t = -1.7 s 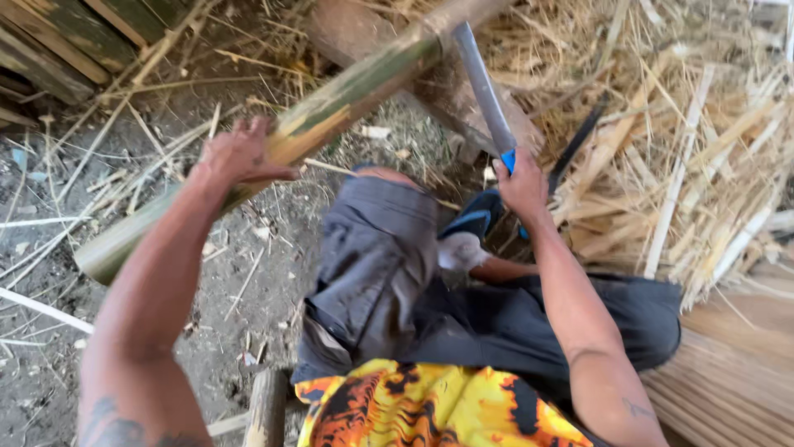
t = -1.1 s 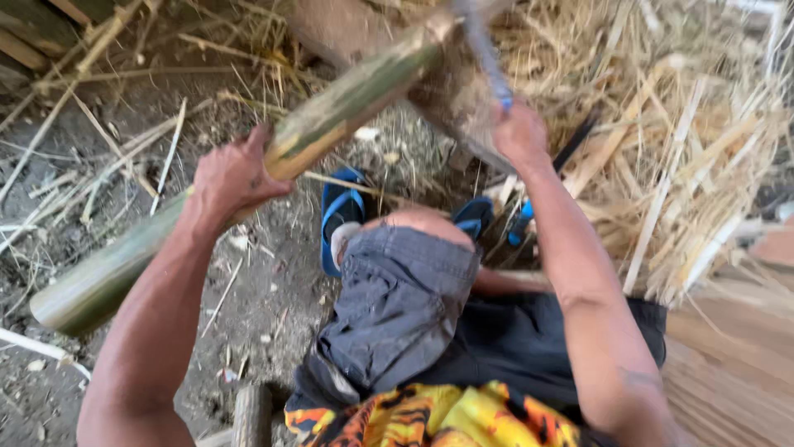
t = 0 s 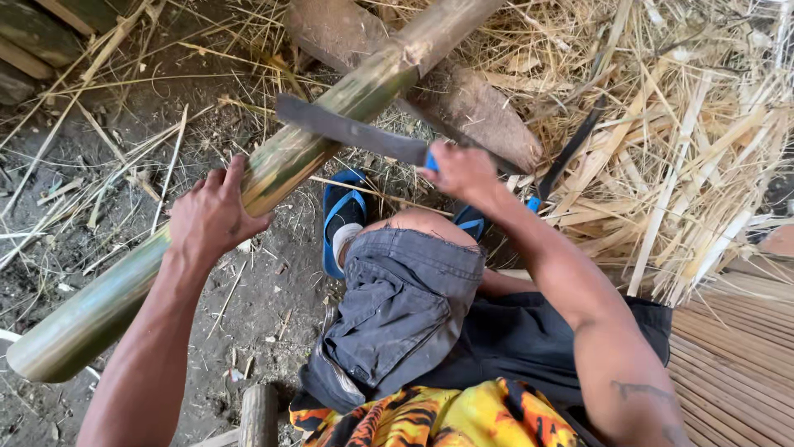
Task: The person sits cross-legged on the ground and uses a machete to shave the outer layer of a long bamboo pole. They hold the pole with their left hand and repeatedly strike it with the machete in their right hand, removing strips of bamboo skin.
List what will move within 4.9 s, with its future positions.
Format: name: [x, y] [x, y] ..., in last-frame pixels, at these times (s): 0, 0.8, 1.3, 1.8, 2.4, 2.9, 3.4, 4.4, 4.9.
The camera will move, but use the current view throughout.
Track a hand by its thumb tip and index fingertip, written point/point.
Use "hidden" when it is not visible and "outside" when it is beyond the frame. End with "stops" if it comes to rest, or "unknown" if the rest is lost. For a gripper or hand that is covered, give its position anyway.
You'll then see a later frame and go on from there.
long bamboo pole: [283, 161] [286, 172] [292, 165] [266, 188] [289, 168] [288, 170] [291, 176] [299, 187] [316, 173]
machete with blue handle: [380, 140] [427, 87] [453, 77] [485, 60] [612, 36] [445, 96] [428, 108] [390, 165] [543, 80]
left hand: [268, 218]/[241, 160] [278, 226]/[248, 170] [287, 226]/[252, 163] [252, 253]/[212, 189] [257, 244]/[221, 177] [281, 223]/[241, 169] [284, 229]/[247, 183] [298, 232]/[257, 173] [302, 229]/[265, 178]
right hand: [426, 169]/[447, 161] [448, 133]/[463, 130] [476, 118]/[496, 110] [491, 111]/[506, 104] [589, 58]/[594, 69] [461, 141]/[476, 146] [452, 144]/[467, 148] [432, 192]/[454, 180] [531, 108]/[532, 127]

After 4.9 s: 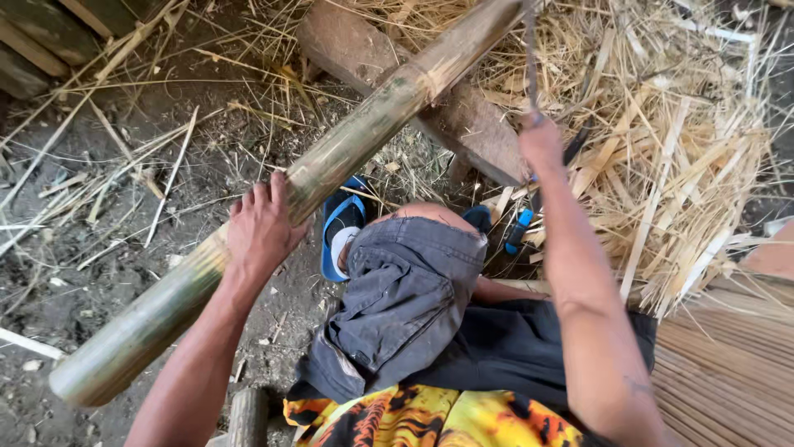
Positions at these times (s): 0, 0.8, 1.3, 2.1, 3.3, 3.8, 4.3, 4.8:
long bamboo pole: [320, 168] [330, 182] [329, 172] [340, 167] [338, 146] [338, 142] [341, 153] [345, 149]
machete with blue handle: [532, 82] [409, 146] [458, 95] [473, 95] [442, 103] [408, 114] [403, 128] [510, 88]
left hand: [306, 223]/[271, 172] [324, 221]/[300, 164] [321, 223]/[297, 165] [333, 226]/[309, 167] [326, 199]/[309, 134] [329, 195]/[311, 130] [330, 195]/[310, 132] [335, 198]/[315, 136]
right hand: [523, 108]/[523, 127] [455, 160]/[468, 150] [472, 128]/[482, 140] [482, 126]/[494, 140] [457, 142]/[471, 153] [443, 150]/[464, 149] [436, 161]/[456, 162] [505, 116]/[510, 130]

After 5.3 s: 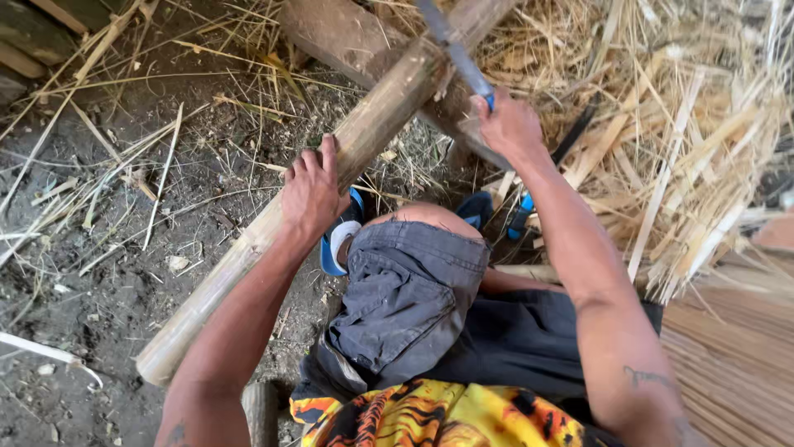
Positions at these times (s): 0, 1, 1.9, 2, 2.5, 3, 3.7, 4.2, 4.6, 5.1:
long bamboo pole: [355, 142] [358, 143] [345, 155] [343, 154] [346, 165] [356, 158] [357, 153] [361, 147] [354, 156] [343, 163]
machete with blue handle: [464, 65] [458, 85] [464, 88] [427, 107] [406, 148] [531, 75] [430, 119] [470, 95] [513, 92] [494, 91]
left hand: [344, 197]/[319, 136] [337, 184]/[332, 141] [340, 198]/[315, 144] [339, 197]/[316, 146] [343, 204]/[316, 145] [344, 206]/[322, 149] [351, 207]/[327, 146] [349, 206]/[328, 144] [349, 194]/[325, 153] [338, 199]/[310, 152]
right hand: [467, 103]/[487, 107] [485, 128]/[503, 132] [487, 129]/[499, 141] [463, 148]/[481, 147] [447, 157]/[464, 139] [530, 100]/[526, 118] [461, 160]/[480, 159] [501, 147]/[512, 131] [522, 126]/[534, 137] [496, 115]/[504, 131]

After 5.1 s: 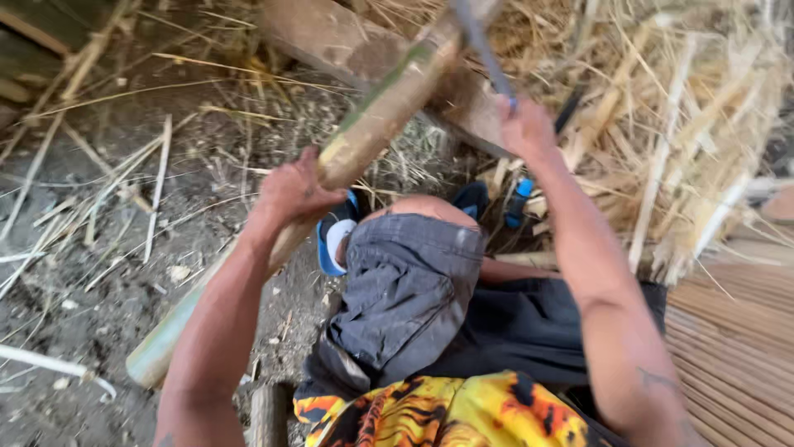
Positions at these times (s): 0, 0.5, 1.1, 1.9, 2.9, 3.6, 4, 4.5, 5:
long bamboo pole: [345, 154] [354, 146] [356, 148] [360, 143] [367, 151] [320, 192] [352, 166] [342, 181] [337, 185]
machete with blue handle: [491, 67] [499, 67] [515, 64] [476, 84] [556, 48] [470, 78] [465, 89] [517, 71] [463, 77]
left hand: [343, 190]/[311, 145] [355, 194]/[322, 145] [352, 193]/[320, 144] [360, 200]/[325, 142] [362, 205]/[330, 149] [300, 246]/[264, 193] [350, 208]/[324, 152] [339, 227]/[308, 174] [338, 225]/[309, 173]
right hand: [495, 92]/[505, 108] [504, 96]/[517, 102] [518, 94]/[526, 110] [492, 120]/[513, 129] [556, 80]/[563, 105] [481, 127]/[506, 114] [481, 133]/[503, 115] [525, 106]/[545, 116] [482, 113]/[505, 111]

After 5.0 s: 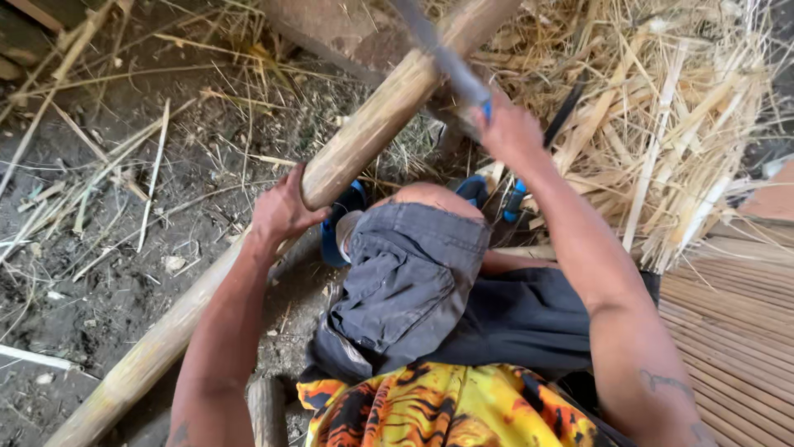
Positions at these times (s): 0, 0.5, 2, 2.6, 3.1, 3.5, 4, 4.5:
long bamboo pole: [328, 174] [326, 165] [322, 155] [321, 151] [322, 150] [319, 151] [318, 154] [327, 170]
machete with blue handle: [457, 72] [480, 58] [445, 66] [424, 64] [554, 26] [548, 30] [570, 40] [490, 96]
left hand: [327, 214]/[299, 161] [323, 207]/[298, 154] [329, 189]/[291, 145] [323, 189]/[288, 147] [324, 188]/[287, 146] [324, 187]/[286, 143] [317, 192]/[283, 153] [330, 209]/[297, 167]
right hand: [475, 109]/[496, 108] [490, 95]/[507, 103] [447, 94]/[468, 91] [437, 105]/[457, 105] [546, 53]/[548, 65] [535, 49]/[532, 64] [551, 61]/[549, 74] [492, 142]/[511, 133]

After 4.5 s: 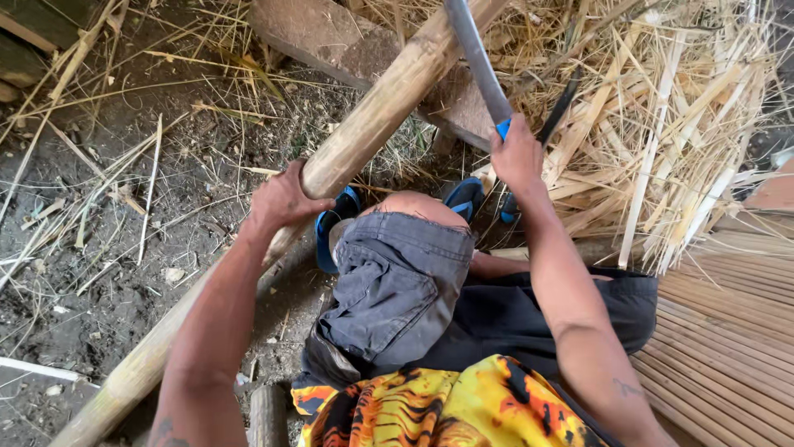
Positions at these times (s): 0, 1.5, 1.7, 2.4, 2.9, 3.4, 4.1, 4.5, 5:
long bamboo pole: [328, 169] [335, 177] [338, 173] [347, 156] [321, 149] [320, 154] stops
machete with blue handle: [488, 84] [465, 95] [431, 130] [434, 45] [454, 59] [500, 39] [489, 26] [508, 23] [517, 20]
left hand: [333, 208]/[298, 167] [337, 216]/[305, 173] [341, 212]/[308, 169] [346, 201]/[316, 150] [329, 191]/[289, 150] [327, 188]/[289, 154] [326, 188]/[289, 153] [323, 187]/[287, 163] [324, 188]/[287, 162]
right hand: [492, 131]/[511, 120] [485, 129]/[512, 130] [471, 154]/[491, 137] [426, 88]/[441, 95] [464, 104]/[490, 90] [502, 60]/[515, 71] [497, 54]/[513, 58] [501, 37]/[501, 67] [502, 44]/[504, 63]

